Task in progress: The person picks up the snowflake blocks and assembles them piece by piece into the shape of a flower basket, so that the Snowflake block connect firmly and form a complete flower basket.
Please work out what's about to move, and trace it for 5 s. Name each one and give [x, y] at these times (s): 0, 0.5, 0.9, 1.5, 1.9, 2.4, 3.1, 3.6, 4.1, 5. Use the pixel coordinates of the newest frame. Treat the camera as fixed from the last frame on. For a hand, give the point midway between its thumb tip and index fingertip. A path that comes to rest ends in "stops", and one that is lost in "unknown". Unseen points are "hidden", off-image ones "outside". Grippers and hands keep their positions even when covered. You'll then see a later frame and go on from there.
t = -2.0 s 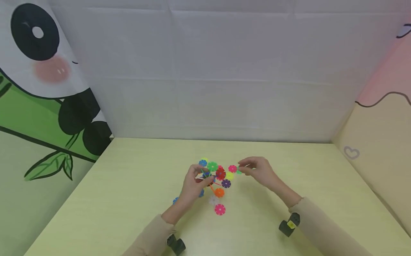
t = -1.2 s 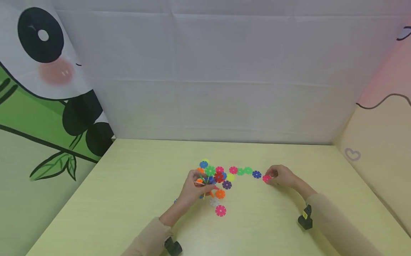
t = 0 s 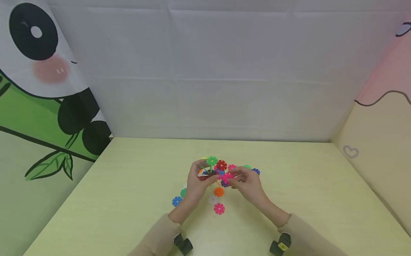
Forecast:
multicolored snowflake block assembly: [212, 171] [211, 171] [210, 171] [214, 171] [220, 173] [220, 185] [204, 185] [204, 186] [208, 184] [209, 186]
pink snowflake block: [227, 177] [226, 176] [227, 176] [226, 174] [233, 171] [226, 178] [210, 176] [211, 178] [214, 174] [216, 176]
left hand: [207, 166] [206, 166] [206, 167] [211, 167] [210, 165] [219, 176] [201, 176] [201, 178] [205, 174] [206, 177]

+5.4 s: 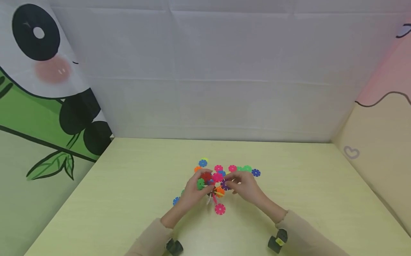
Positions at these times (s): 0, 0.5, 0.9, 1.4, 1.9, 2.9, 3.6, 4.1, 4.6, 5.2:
multicolored snowflake block assembly: [211, 187] [216, 187] [213, 185] [215, 185] [213, 183] [213, 182] [213, 181] [217, 187] [197, 183] [192, 184]
pink snowflake block: [217, 177] [219, 175] [217, 175] [218, 175] [216, 174] [215, 173] [214, 173] [213, 178] [191, 173] [187, 175]
purple snowflake block: [225, 184] [228, 180] [225, 179] [226, 179] [224, 178] [224, 175] [222, 174] [223, 173] [202, 169] [197, 171]
left hand: [208, 177] [213, 179] [211, 178] [213, 178] [210, 176] [213, 174] [212, 173] [214, 179] [194, 174] [188, 175]
right hand: [219, 181] [221, 178] [219, 178] [220, 177] [218, 177] [219, 174] [217, 175] [217, 174] [216, 197] [213, 207]

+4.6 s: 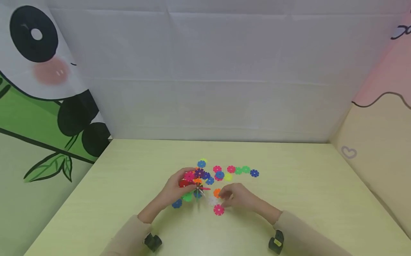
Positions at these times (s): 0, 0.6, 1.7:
multicolored snowflake block assembly: [195, 186] [190, 188] [213, 187]
pink snowflake block: [189, 176] [185, 178] [206, 177]
purple snowflake block: [200, 174] [194, 175] [217, 175]
pink snowflake block: [219, 210] [218, 210] [229, 177]
left hand: [192, 177] [186, 178] [209, 178]
right hand: [214, 200] [211, 211] [223, 175]

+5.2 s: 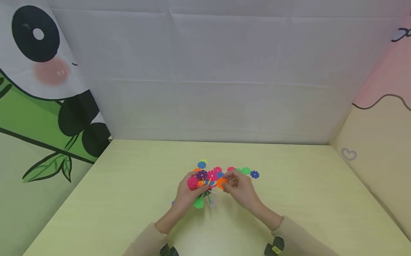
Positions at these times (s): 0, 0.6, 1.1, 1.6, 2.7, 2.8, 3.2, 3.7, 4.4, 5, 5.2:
multicolored snowflake block assembly: [203, 186] [207, 184] [208, 184] [216, 185] [188, 190] [187, 190] [190, 194] [201, 196] [212, 192] stops
pink snowflake block: [193, 183] [198, 181] [198, 181] [205, 184] [178, 199] [177, 200] [179, 203] [190, 203] [203, 204] stops
purple snowflake block: [202, 175] [206, 172] [207, 173] [211, 175] [176, 185] [174, 185] [178, 188] [189, 188] [199, 188] stops
pink snowflake block: [213, 175] [215, 171] [216, 172] [220, 172] [182, 179] [181, 179] [184, 181] [196, 183] [205, 180] stops
orange snowflake block: [222, 183] [223, 179] [223, 180] [229, 177] [193, 177] [192, 178] [195, 181] [207, 181] [214, 177] stops
white snowflake block: [213, 203] [213, 203] [213, 203] [213, 203] [213, 203] [213, 203] [216, 202] [219, 186] [221, 184] stops
left hand: [200, 178] [203, 175] [205, 175] [210, 175] [182, 179] [181, 179] [184, 182] [195, 182] [205, 180] stops
right hand: [216, 182] [217, 178] [217, 179] [222, 176] [207, 196] [206, 200] [210, 201] [214, 184] [217, 180] stops

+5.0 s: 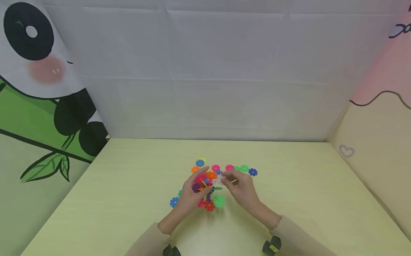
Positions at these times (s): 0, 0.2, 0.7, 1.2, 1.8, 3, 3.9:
multicolored snowflake block assembly: [209, 190] [208, 190] [208, 190] [200, 188] [201, 185] [208, 183] [213, 179]
pink snowflake block: [200, 203] [200, 204] [200, 203] [193, 201] [194, 198] [202, 197] [208, 193]
purple snowflake block: [196, 188] [195, 187] [196, 186] [188, 185] [189, 182] [194, 182] [199, 180]
pink snowflake block: [201, 178] [201, 178] [201, 178] [193, 178] [193, 175] [198, 174] [202, 170]
orange snowflake block: [211, 176] [211, 175] [211, 175] [203, 174] [203, 171] [207, 168] [211, 165]
white snowflake block: [218, 181] [217, 180] [217, 181] [210, 179] [210, 175] [216, 171] [220, 166]
dark blue snowflake block: [252, 172] [252, 172] [252, 172] [252, 172] [255, 166] [224, 177] [227, 173]
left hand: [205, 177] [205, 177] [206, 178] [197, 177] [198, 174] [202, 171] [206, 167]
right hand: [215, 178] [214, 179] [213, 179] [240, 164] [248, 167] [219, 176] [220, 175]

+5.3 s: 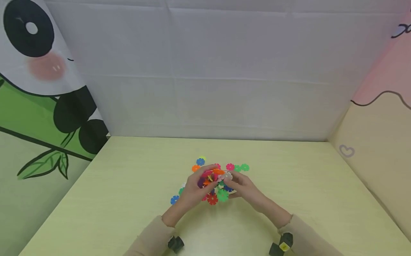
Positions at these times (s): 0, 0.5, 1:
orange snowflake block: [218, 172] [223, 174] [224, 180]

